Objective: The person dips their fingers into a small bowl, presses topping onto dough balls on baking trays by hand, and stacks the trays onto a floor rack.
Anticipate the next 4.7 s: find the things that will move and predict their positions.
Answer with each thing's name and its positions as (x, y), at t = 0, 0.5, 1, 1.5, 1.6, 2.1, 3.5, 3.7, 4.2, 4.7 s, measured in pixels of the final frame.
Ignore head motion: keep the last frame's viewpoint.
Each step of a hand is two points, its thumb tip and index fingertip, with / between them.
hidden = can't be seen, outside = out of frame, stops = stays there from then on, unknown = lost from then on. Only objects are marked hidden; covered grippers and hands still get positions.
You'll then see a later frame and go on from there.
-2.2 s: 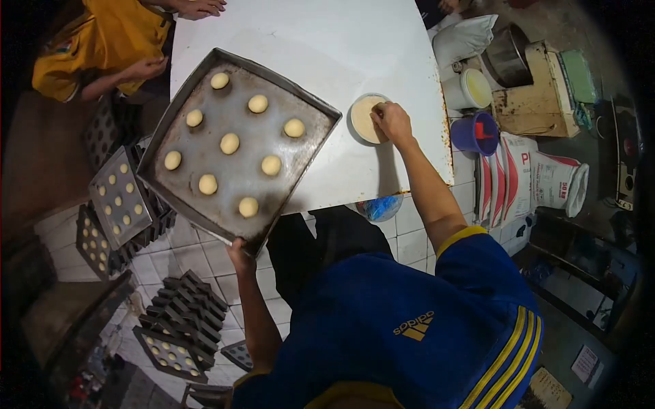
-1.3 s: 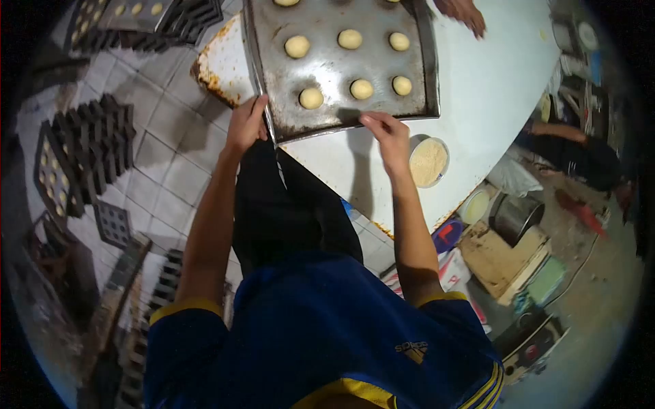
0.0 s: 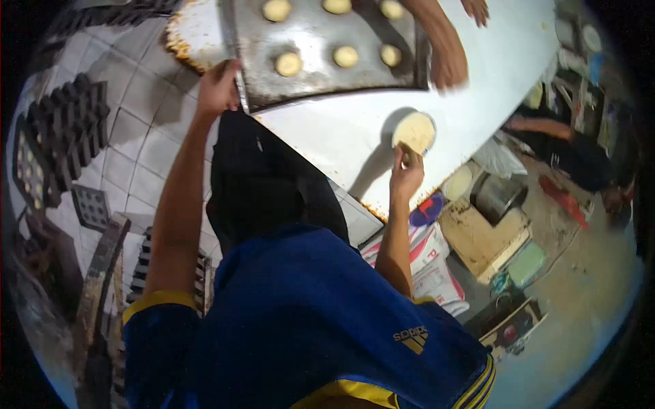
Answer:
right hand: (400, 150)/(403, 147) (412, 126)/(412, 126) (351, 55)/(353, 50) (353, 79)/(374, 61) (397, 97)/(410, 87) (419, 130)/(423, 129) (411, 95)/(417, 90) (421, 126)/(425, 126) (428, 132)/(428, 133) (362, 21)/(364, 18)

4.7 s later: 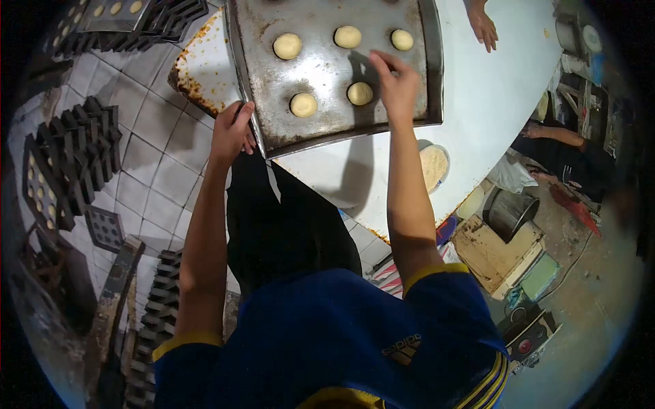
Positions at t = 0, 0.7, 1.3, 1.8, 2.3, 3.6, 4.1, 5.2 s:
left hand: (252, 103)/(253, 119) (252, 103)/(255, 118) (250, 101)/(255, 117) (250, 102)/(255, 115) (249, 102)/(255, 113) (249, 148)/(247, 144) (263, 115)/(250, 111) (267, 115)/(253, 103)
right hand: (375, 59)/(376, 55) (338, 55)/(354, 33) (418, 175)/(421, 173) (432, 132)/(432, 129) (403, 91)/(412, 84) (400, 198)/(388, 196) (390, 211)/(385, 209) (400, 215)/(396, 213)

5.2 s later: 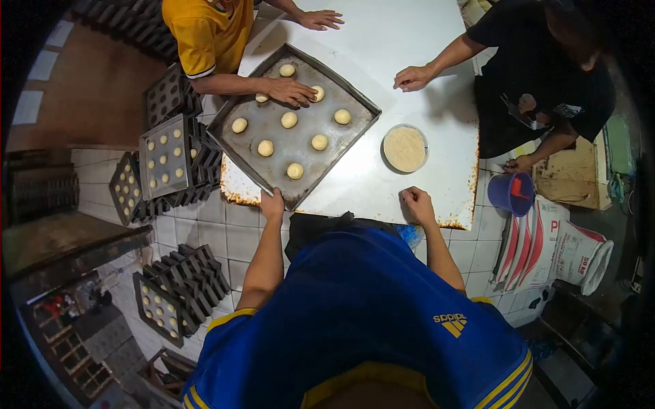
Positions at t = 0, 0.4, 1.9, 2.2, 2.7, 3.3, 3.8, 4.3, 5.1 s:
metal baking tray with nine dough balls: (290, 120) (291, 120) (178, 129) (157, 165) stops
metal baking tray with nine dough balls: (159, 310) (159, 310) (159, 310) (159, 310) (158, 312) (176, 306) (222, 175) (276, 131) (286, 146)
left hand: (278, 189)/(270, 187) (275, 188)/(266, 184) (126, 193)/(123, 192) (161, 279)/(167, 280) (174, 307)/(178, 304) (215, 345)/(219, 341) (244, 261)/(244, 254) (271, 210)/(273, 208) (246, 170)/(248, 173)
right hand: (404, 193)/(405, 194) (398, 197)/(399, 199) (221, 183)/(230, 183) (235, 196)/(243, 196) (227, 258)/(236, 253) (291, 229)/(298, 229) (403, 148)/(408, 145) (402, 141)/(406, 140) (314, 138)/(315, 135)

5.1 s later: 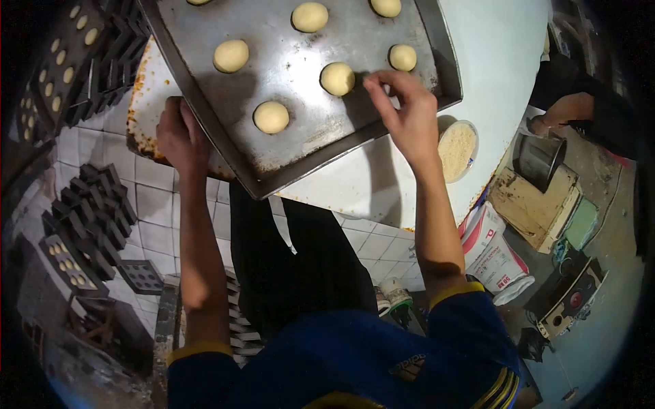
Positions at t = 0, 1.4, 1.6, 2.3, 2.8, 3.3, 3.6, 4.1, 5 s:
right hand: (373, 88)/(375, 82) (436, 172)/(436, 168) (340, 160)/(342, 150) (300, 155)/(312, 124) (450, 144)/(456, 140) (449, 141)/(448, 135) (267, 83)/(276, 70) (217, 84)/(216, 58) (450, 142)/(455, 139)

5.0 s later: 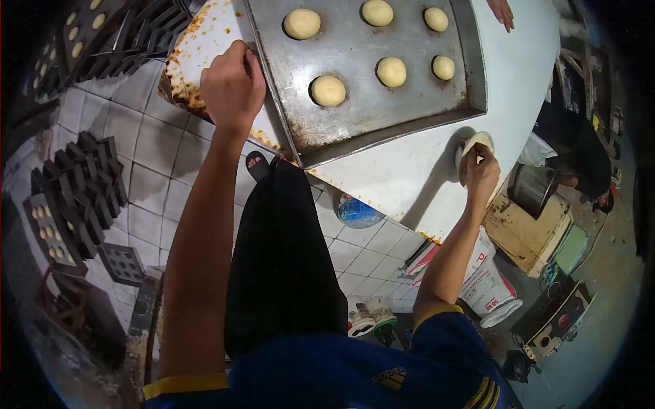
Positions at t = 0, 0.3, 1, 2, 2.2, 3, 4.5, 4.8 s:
right hand: (474, 149)/(478, 147) (479, 159)/(480, 158) (479, 148)/(481, 147) (471, 157)/(475, 152) (477, 157)/(478, 154) (387, 6)/(392, 4) (483, 160)/(483, 160) (496, 132)/(491, 129)

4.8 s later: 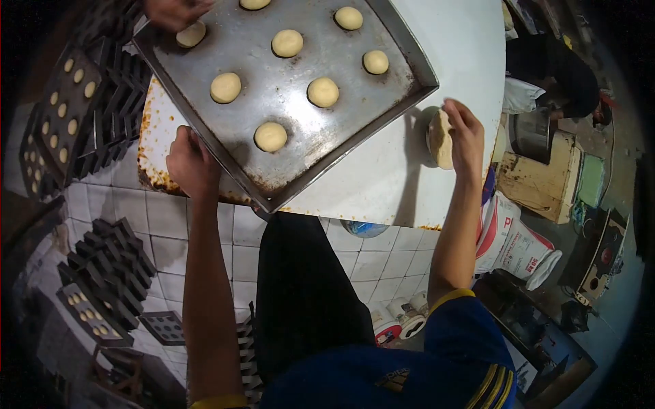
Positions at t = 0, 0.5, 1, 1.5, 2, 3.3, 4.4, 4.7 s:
metal baking tray with nine dough balls: (288, 43) (288, 43) (288, 43) (288, 43) (287, 44) (63, 161) (56, 111) (56, 111)
left hand: (198, 130)/(195, 139) (198, 130)/(196, 139) (198, 132)/(195, 139) (195, 144)/(201, 150) (238, 154)/(227, 160) (57, 264)/(55, 257) (97, 293)/(102, 295) (128, 351)/(137, 353)
right hand: (448, 104)/(445, 102) (379, 62)/(384, 57) (367, 73)/(388, 49) (413, 253)/(406, 239) (432, 226)/(423, 224) (285, 194)/(290, 198) (222, 235)/(240, 230) (249, 277)/(262, 275)

